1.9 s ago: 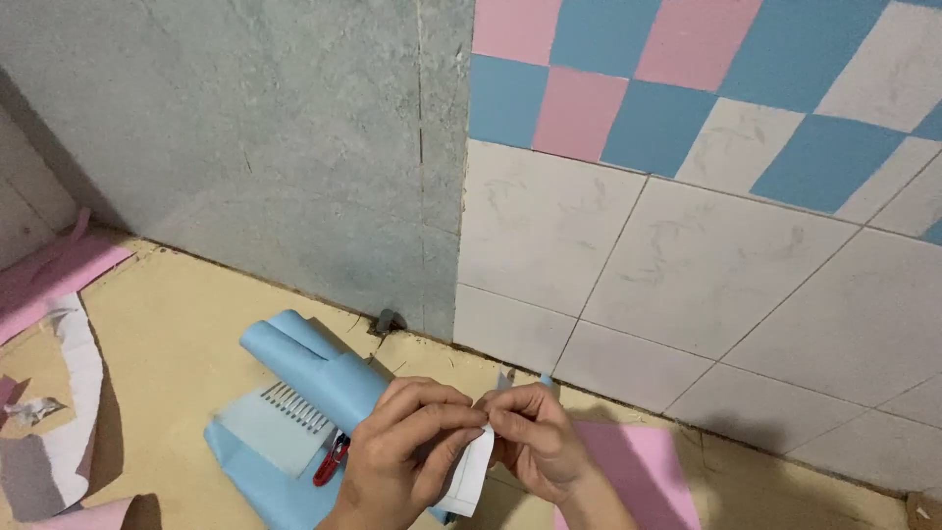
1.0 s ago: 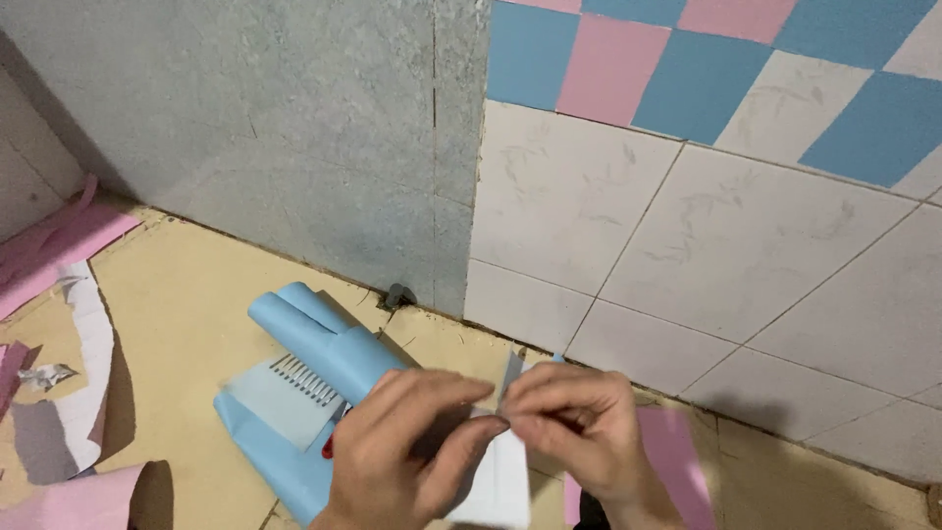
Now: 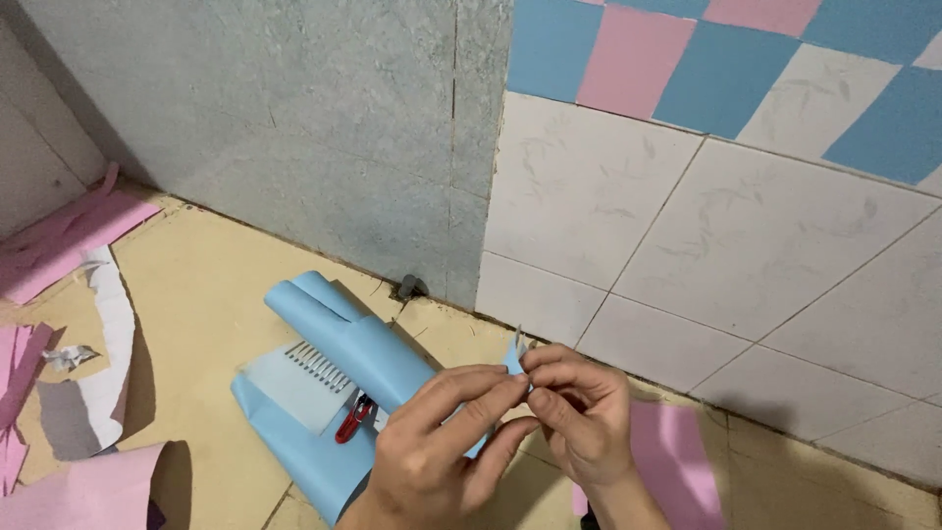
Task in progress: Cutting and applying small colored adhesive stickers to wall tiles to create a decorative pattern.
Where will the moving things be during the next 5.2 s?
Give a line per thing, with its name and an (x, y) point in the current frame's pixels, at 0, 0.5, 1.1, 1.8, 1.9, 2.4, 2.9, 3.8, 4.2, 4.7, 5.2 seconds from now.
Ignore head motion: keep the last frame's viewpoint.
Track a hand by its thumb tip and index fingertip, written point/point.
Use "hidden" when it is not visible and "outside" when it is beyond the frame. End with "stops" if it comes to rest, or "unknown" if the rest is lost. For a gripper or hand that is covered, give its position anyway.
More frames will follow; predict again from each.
small blue sticker with white backing: (514, 365) (501, 450) (503, 473) (509, 483) (508, 483) (511, 486) (514, 490) (514, 491) (510, 488) (505, 480) (500, 480)
left hand: (527, 427)/(523, 384) (509, 418)/(527, 390) (510, 423)/(518, 409) (525, 439)/(518, 417) (527, 437)/(519, 419) (525, 439)/(520, 434) (530, 445)/(531, 439) (532, 447)/(531, 440) (523, 441)/(529, 440) (511, 430)/(517, 433) (504, 423)/(511, 424)
right hand: (535, 401)/(535, 386) (532, 407)/(526, 397) (534, 411)/(521, 414) (539, 411)/(532, 424) (539, 412)/(532, 425) (548, 434)/(541, 430) (548, 433)/(541, 430) (544, 429)/(534, 432) (538, 426)/(531, 430) (557, 429)/(527, 425) (533, 448)/(523, 413)

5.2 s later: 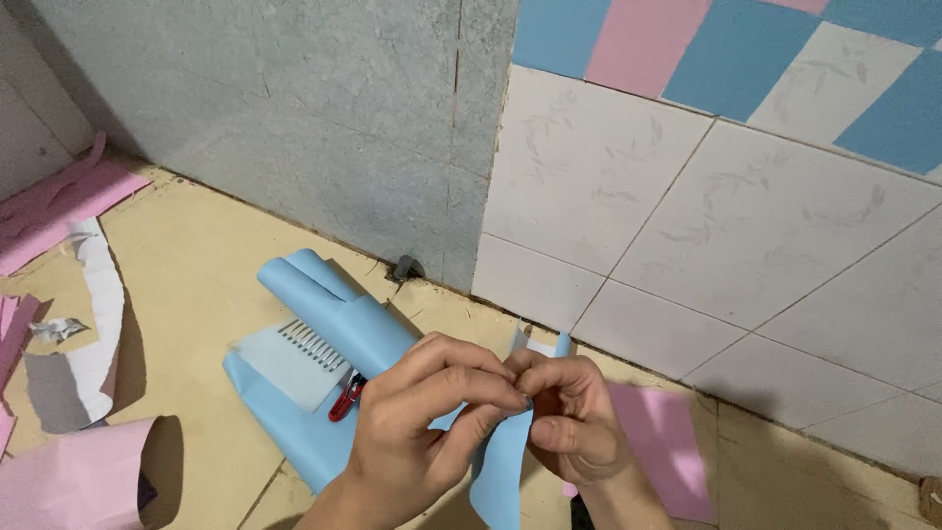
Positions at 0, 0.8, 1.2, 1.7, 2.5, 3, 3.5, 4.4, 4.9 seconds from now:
small blue sticker with white backing: (502, 462) (496, 462) (489, 450) (546, 433) (548, 440) (552, 442) (553, 448) (538, 379) (524, 379)
left hand: (507, 405)/(514, 407) (506, 402)/(513, 402) (497, 393)/(518, 377) (586, 512)/(555, 407) (592, 521)/(561, 416) (595, 520)/(570, 423) (597, 513)/(574, 432) (560, 466)/(545, 395) (516, 428)/(521, 362)
right hand: (535, 431)/(526, 396) (532, 421)/(522, 391) (527, 404)/(527, 369) (580, 455)/(598, 392) (578, 450)/(605, 402) (581, 448)/(609, 411) (593, 453)/(613, 416) (566, 414)/(583, 376) (549, 390)/(559, 353)

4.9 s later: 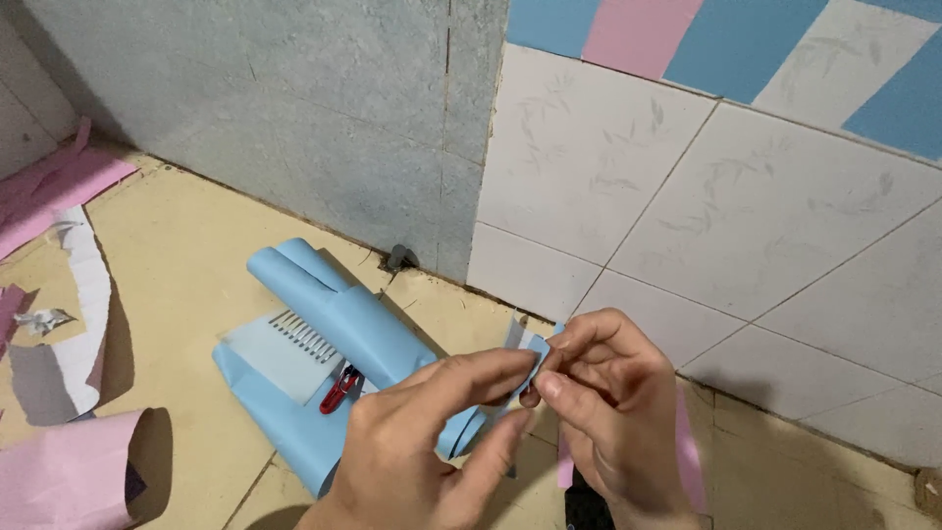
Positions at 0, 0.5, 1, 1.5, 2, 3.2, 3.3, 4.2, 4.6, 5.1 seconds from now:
small blue sticker with white backing: (523, 375) (530, 446) (536, 447) (527, 438) (532, 433) (516, 477) (516, 474) (527, 392) (512, 384) (497, 372)
left hand: (514, 426)/(520, 358) (495, 418)/(492, 338) (519, 411)/(486, 397) (512, 406)/(465, 477) (525, 430)/(511, 406) (512, 416)/(511, 395) (510, 411)/(500, 387) (462, 387)/(463, 345) (483, 393)/(496, 341) (511, 418)/(532, 351)
right hand: (548, 386)/(559, 348) (544, 404)/(537, 391) (545, 418)/(536, 417) (539, 423)/(534, 408) (543, 443)/(541, 406) (543, 447)/(532, 412) (538, 438)/(527, 414) (601, 349)/(566, 343) (517, 358)/(565, 294) (526, 386)/(531, 385)

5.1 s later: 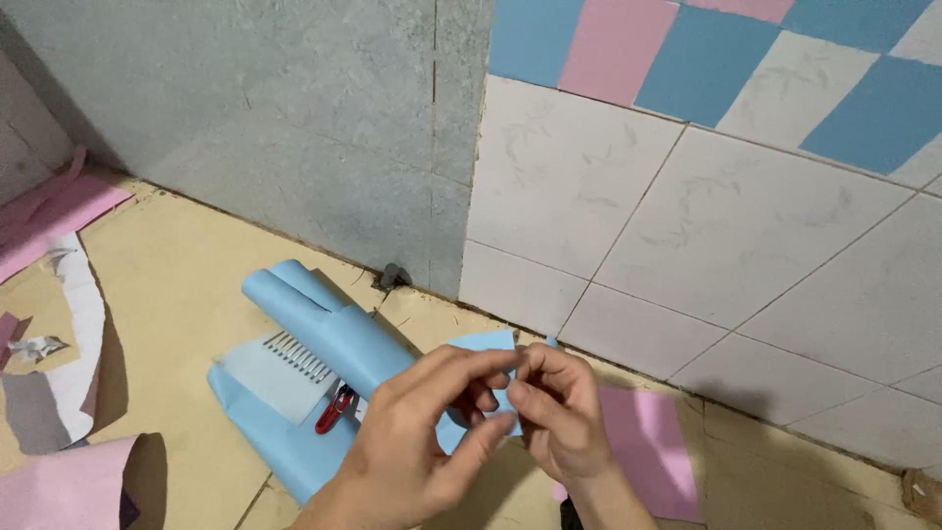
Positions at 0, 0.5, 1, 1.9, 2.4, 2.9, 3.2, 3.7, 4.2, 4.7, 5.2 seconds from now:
small blue sticker with white backing: (489, 380) (514, 406) (518, 410) (518, 385) (509, 435) (506, 424) (494, 412) (495, 386) (516, 448) (517, 476) (514, 488)
left hand: (502, 423)/(520, 358) (543, 473)/(533, 385) (549, 482)/(534, 388) (527, 466)/(525, 404) (476, 388)/(461, 377) (483, 422)/(488, 363) (472, 375)/(471, 384) (494, 391)/(493, 390) (516, 428)/(534, 397) (533, 459)/(537, 418) (536, 470)/(522, 447)
right hand: (517, 393)/(522, 392) (537, 412)/(516, 413) (546, 418)/(517, 417) (547, 421)/(548, 427) (550, 403)/(542, 411) (536, 396)/(553, 397) (514, 401)/(534, 396) (499, 409)/(515, 382) (545, 416)/(532, 408) (544, 452)/(549, 448) (539, 453)/(546, 459)

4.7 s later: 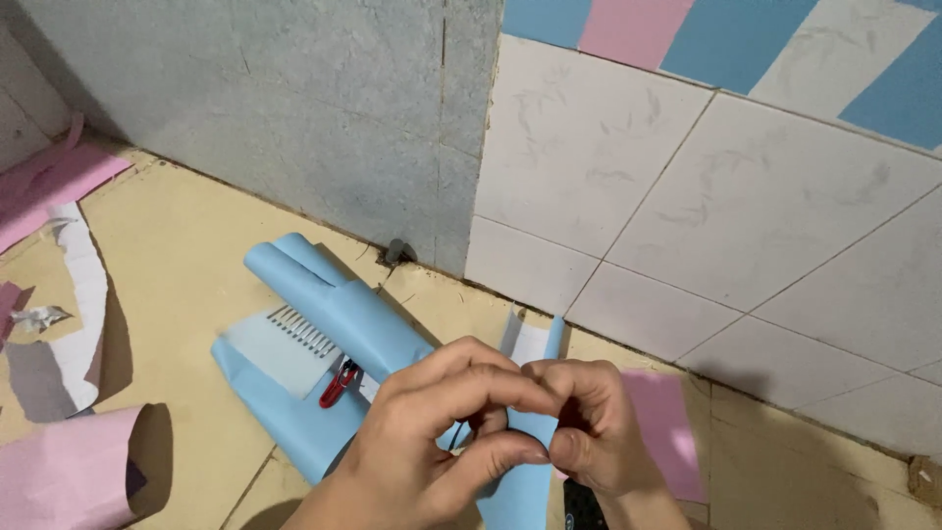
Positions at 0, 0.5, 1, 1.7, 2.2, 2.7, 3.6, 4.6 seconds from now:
small blue sticker with white backing: (524, 468) (521, 481) (517, 488) (521, 485) (521, 485) (528, 489) (528, 491) (505, 476)
left hand: (542, 452)/(546, 409) (545, 464)/(531, 439) (539, 459)/(524, 444) (538, 462)/(520, 433) (535, 466)/(516, 437) (539, 466)/(521, 444) (538, 462)/(521, 437) (498, 438)/(488, 443)
right hand: (553, 444)/(557, 437) (547, 444)/(554, 449) (548, 439)/(546, 438) (548, 439)/(536, 442) (539, 448)/(531, 443) (546, 460)/(536, 447) (549, 455)/(542, 447) (525, 467)/(510, 441)

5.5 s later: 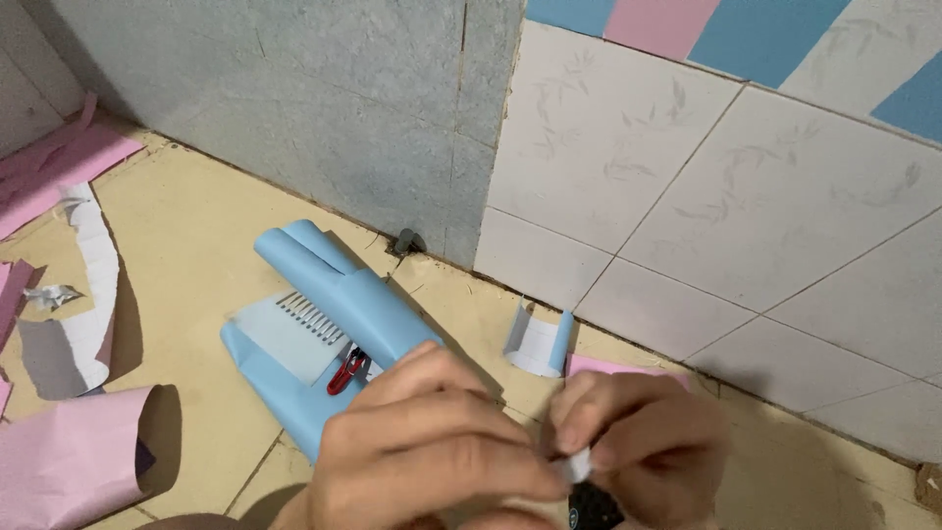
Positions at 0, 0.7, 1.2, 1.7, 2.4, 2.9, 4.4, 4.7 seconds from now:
small blue sticker with white backing: (575, 465) (502, 480) (475, 453) (477, 452) (479, 453) (472, 453) hidden hidden
left hand: (568, 516)/(555, 487) (503, 479)/(480, 477) (461, 430)/(447, 449) (454, 437)/(454, 442) (458, 431)/(458, 443) (458, 444)/(451, 450) (480, 471)/(480, 486) (485, 464)/(471, 489)
right hand: (587, 463)/(599, 475) (505, 462)/(510, 465) (473, 445)/(496, 449) (478, 436)/(500, 449) (475, 445)/(507, 446) (471, 445)/(495, 450) (485, 472)/(513, 495) (489, 464)/(504, 491)

